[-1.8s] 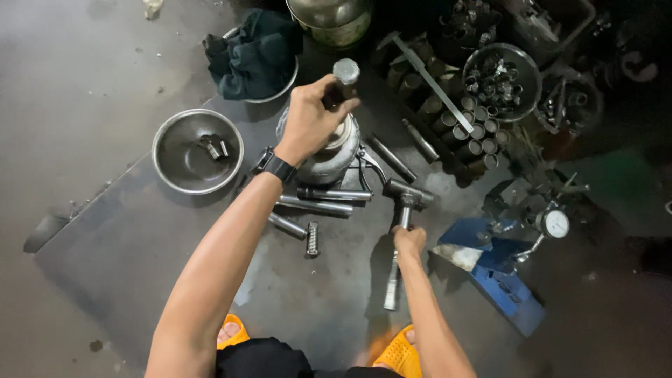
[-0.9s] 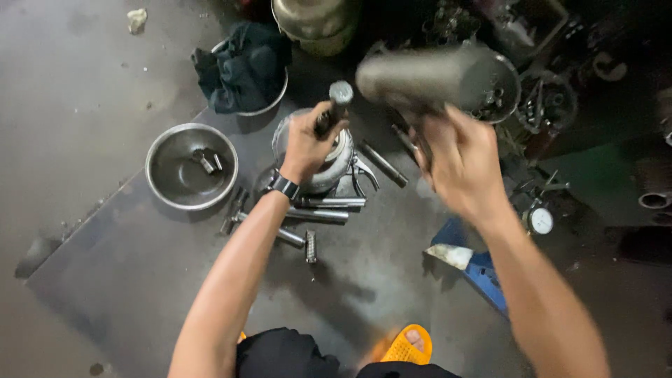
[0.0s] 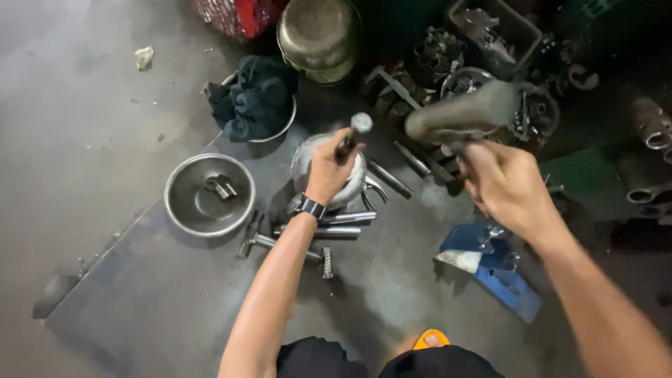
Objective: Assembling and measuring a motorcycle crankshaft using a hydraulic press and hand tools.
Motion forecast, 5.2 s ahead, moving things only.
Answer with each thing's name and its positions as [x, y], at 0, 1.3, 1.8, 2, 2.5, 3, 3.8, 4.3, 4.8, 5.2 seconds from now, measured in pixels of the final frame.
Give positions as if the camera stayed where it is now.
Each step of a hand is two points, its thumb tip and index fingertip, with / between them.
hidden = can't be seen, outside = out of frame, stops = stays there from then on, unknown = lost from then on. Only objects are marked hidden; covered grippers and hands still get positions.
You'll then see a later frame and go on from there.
steel hammer: [467, 136] [405, 253] stops
steel driver sleeve: [352, 136] [355, 250] stops
vernier caliper: [404, 94] [428, 105] [494, 119] [522, 141] [427, 275] [360, 316] [393, 300] [383, 247] [430, 98] [425, 107]
motorcycle crankshaft: [358, 163] [358, 163] [344, 160] [315, 177] [244, 359] [267, 360] [299, 358] [294, 323] [271, 336] [255, 345]
left hand: [363, 148]/[352, 133] [301, 226]/[304, 203] [345, 147]/[329, 142] [306, 166]/[299, 147] [156, 344]/[217, 282] [165, 359]/[218, 283] [202, 351]/[256, 282] [213, 317]/[251, 259] [214, 275]/[268, 245] [178, 377]/[234, 314]
right hand: [463, 154]/[451, 170] [430, 125]/[438, 114] [456, 144]/[463, 140] [491, 153]/[487, 148] [407, 227]/[421, 184] [339, 306]/[308, 263] [360, 307]/[339, 263] [366, 263]/[358, 219] [414, 93]/[423, 82] [411, 96]/[418, 90]

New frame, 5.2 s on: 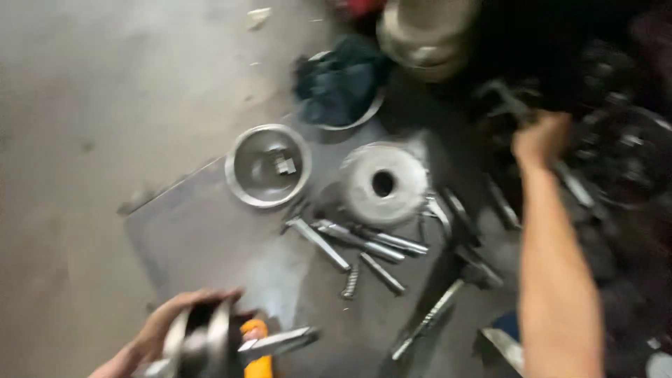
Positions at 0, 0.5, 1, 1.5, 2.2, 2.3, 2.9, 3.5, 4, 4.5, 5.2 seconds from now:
motorcycle crankshaft: [208, 341] [173, 373] [147, 291] [158, 258] [235, 297] [239, 295] [256, 251] [566, 281] [567, 260] [671, 246] outside
left hand: [127, 338]/[211, 298] [104, 342]/[178, 304] [39, 305]/[72, 256] [62, 261]/[95, 224] [184, 246]/[232, 261] [193, 246]/[237, 261] [257, 240]/[232, 190] [541, 264]/[563, 254] [557, 242]/[566, 233] [669, 234]/outside outside
right hand: [528, 122]/[539, 118] [367, 281]/[358, 270] [212, 345]/[204, 257] [203, 313]/[200, 255] [277, 204]/[277, 215] [283, 204]/[283, 214] [240, 272]/[263, 274] outside [642, 242]/outside outside outside

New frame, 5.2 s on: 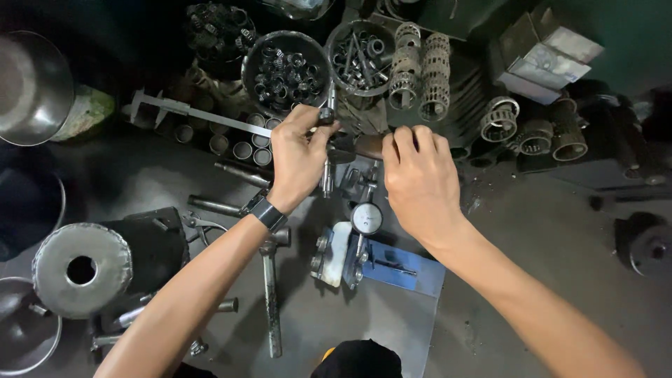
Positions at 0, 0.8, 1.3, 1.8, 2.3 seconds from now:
motorcycle crankshaft: [329, 147] [322, 144] [314, 141] [171, 195] outside
small brown oil bottle: [373, 147] [366, 142] [371, 144] [328, 127] hidden
left hand: [330, 125]/[329, 119] [318, 129]/[315, 121] [304, 129]/[305, 119] [154, 191]/[155, 180] outside
right hand: [397, 169]/[391, 136] [390, 161]/[385, 133] [387, 168]/[388, 139] [329, 138]/[343, 126] outside

